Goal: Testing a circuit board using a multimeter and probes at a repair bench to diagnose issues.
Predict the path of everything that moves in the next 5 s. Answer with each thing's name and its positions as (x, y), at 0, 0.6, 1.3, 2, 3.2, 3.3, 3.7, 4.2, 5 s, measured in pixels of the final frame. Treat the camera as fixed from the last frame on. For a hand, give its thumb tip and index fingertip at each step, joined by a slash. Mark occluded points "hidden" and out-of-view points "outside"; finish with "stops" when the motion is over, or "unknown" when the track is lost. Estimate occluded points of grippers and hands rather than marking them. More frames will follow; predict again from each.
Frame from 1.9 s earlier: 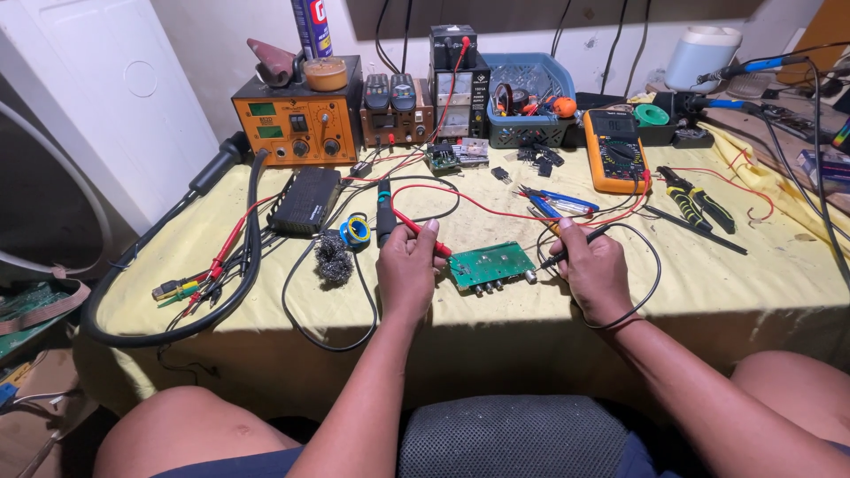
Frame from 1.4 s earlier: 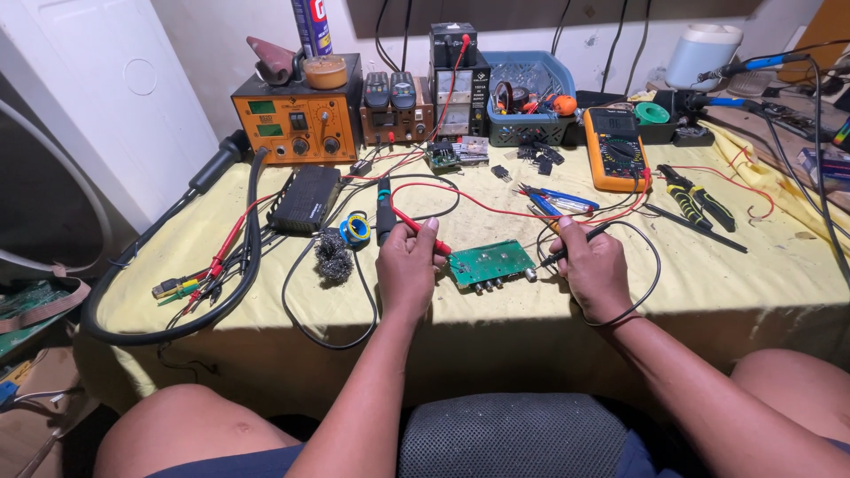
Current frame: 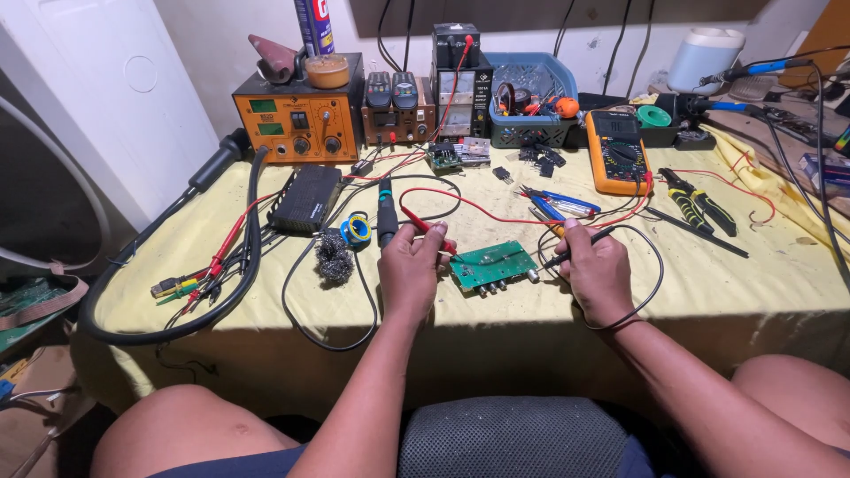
red multimeter probe: (429, 231) (434, 231) (436, 231) (437, 234) (435, 232) (436, 232) (439, 230) (438, 231) (456, 222)
left hand: (445, 228)/(446, 231) (450, 229)/(450, 234) (452, 230)/(452, 235) (450, 231)/(451, 237) (448, 229)/(451, 235) (451, 229)/(453, 234) (454, 227)/(455, 232) (454, 229)/(454, 231) (469, 222)/(470, 227)

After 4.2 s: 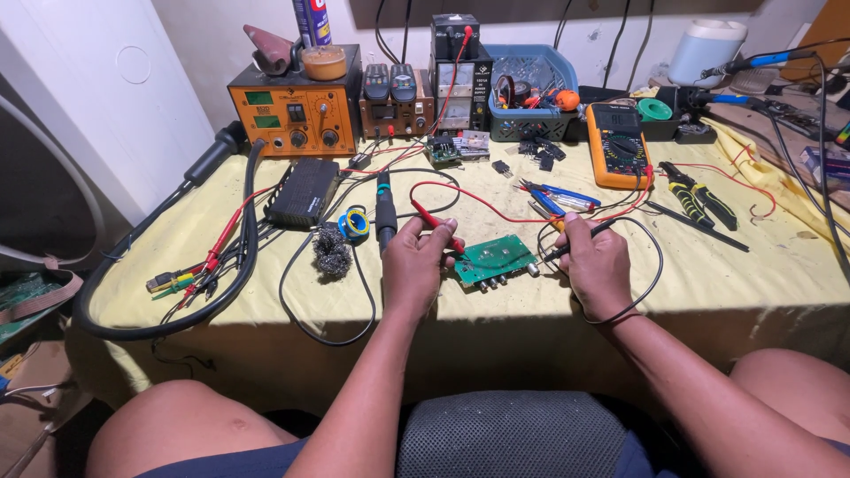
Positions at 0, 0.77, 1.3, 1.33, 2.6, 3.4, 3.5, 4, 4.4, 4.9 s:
red multimeter probe: (437, 226) (456, 217) (462, 216) stops
left hand: (454, 224)/(454, 225) (469, 217)/(470, 222) stops

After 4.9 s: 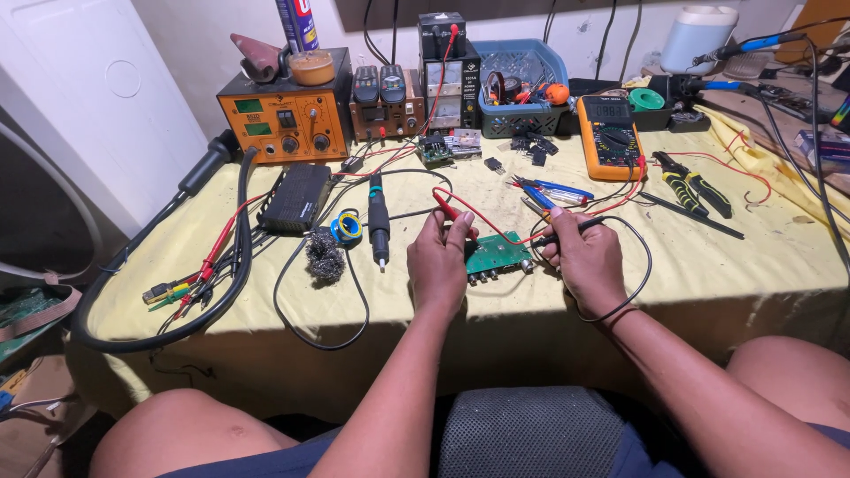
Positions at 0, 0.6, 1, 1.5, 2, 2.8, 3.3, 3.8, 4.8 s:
red multimeter probe: (456, 218) (462, 215) (460, 213) (459, 215) (460, 215) (471, 211) (472, 213) (477, 214) (485, 216)
left hand: (466, 213)/(467, 221) (476, 214)/(470, 229) (472, 217)/(466, 232) (472, 217)/(467, 231) (472, 218)/(467, 230) (489, 214)/(482, 229) (488, 213)/(482, 231) (491, 217)/(484, 231) (501, 219)/(487, 230)

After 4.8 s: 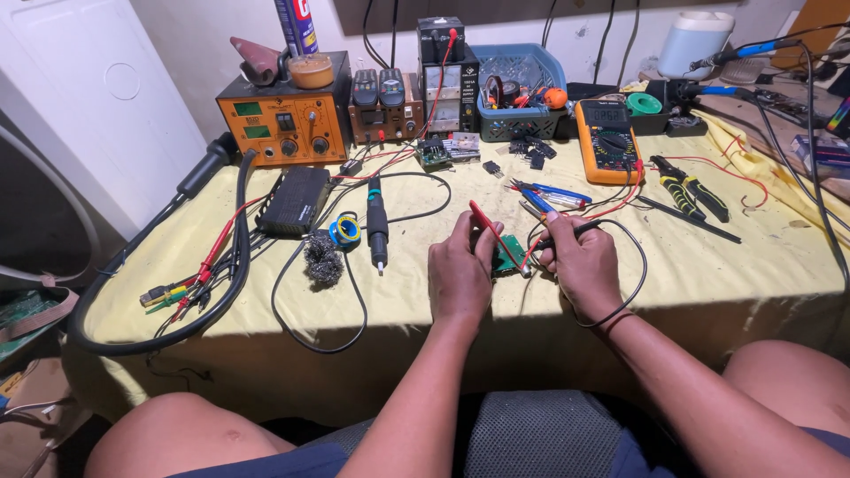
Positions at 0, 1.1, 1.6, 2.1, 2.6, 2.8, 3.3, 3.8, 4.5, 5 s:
red multimeter probe: (483, 222) (435, 220) (439, 225) stops
left hand: (499, 225)/(485, 235) (446, 216)/(447, 227) (450, 219)/(450, 233) (455, 221)/(455, 234) stops

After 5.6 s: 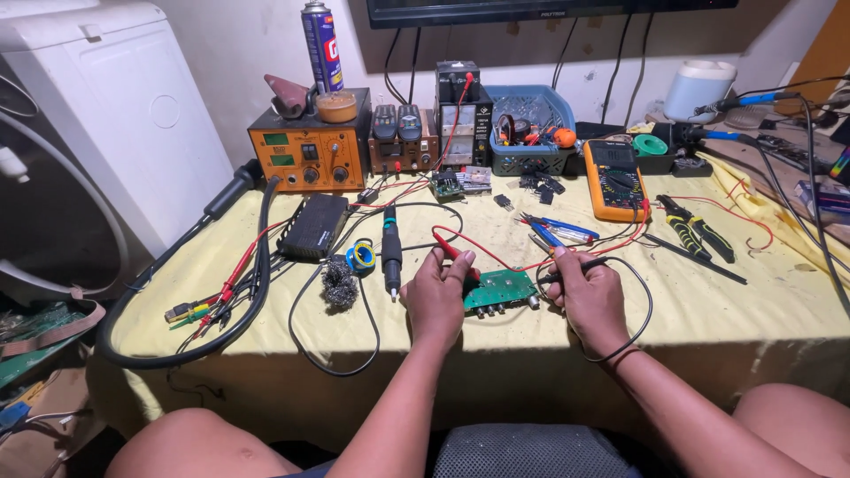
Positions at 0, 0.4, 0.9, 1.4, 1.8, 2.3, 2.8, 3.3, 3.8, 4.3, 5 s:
red multimeter probe: (456, 256) (455, 257) (456, 257) (456, 257) (455, 257) (455, 257) (441, 254) (434, 256) stops
left hand: (468, 253)/(466, 264) (469, 253)/(467, 264) (469, 253)/(467, 264) (468, 253)/(467, 265) (469, 253)/(467, 263) (469, 253)/(467, 264) (454, 248)/(457, 256) (440, 249)/(445, 254) stops

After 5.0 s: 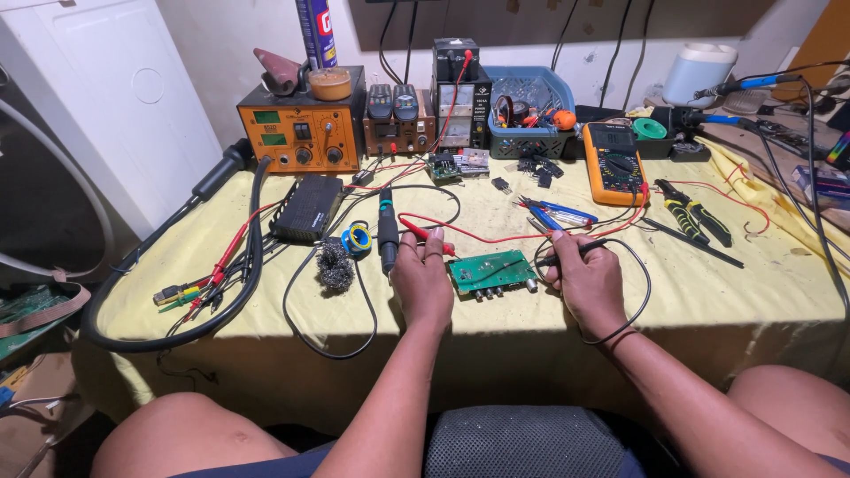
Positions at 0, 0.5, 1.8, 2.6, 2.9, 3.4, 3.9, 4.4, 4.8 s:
red multimeter probe: (426, 238) (427, 236) (427, 235) (443, 234) (445, 234) (444, 233) (439, 232) (420, 234) (419, 234)
left hand: (436, 233)/(440, 241) (436, 232)/(439, 240) (437, 231)/(440, 238) (453, 228)/(455, 241) (454, 229)/(456, 241) (453, 229)/(455, 240) (448, 227)/(453, 234) (427, 229)/(431, 234) (424, 228)/(428, 235)

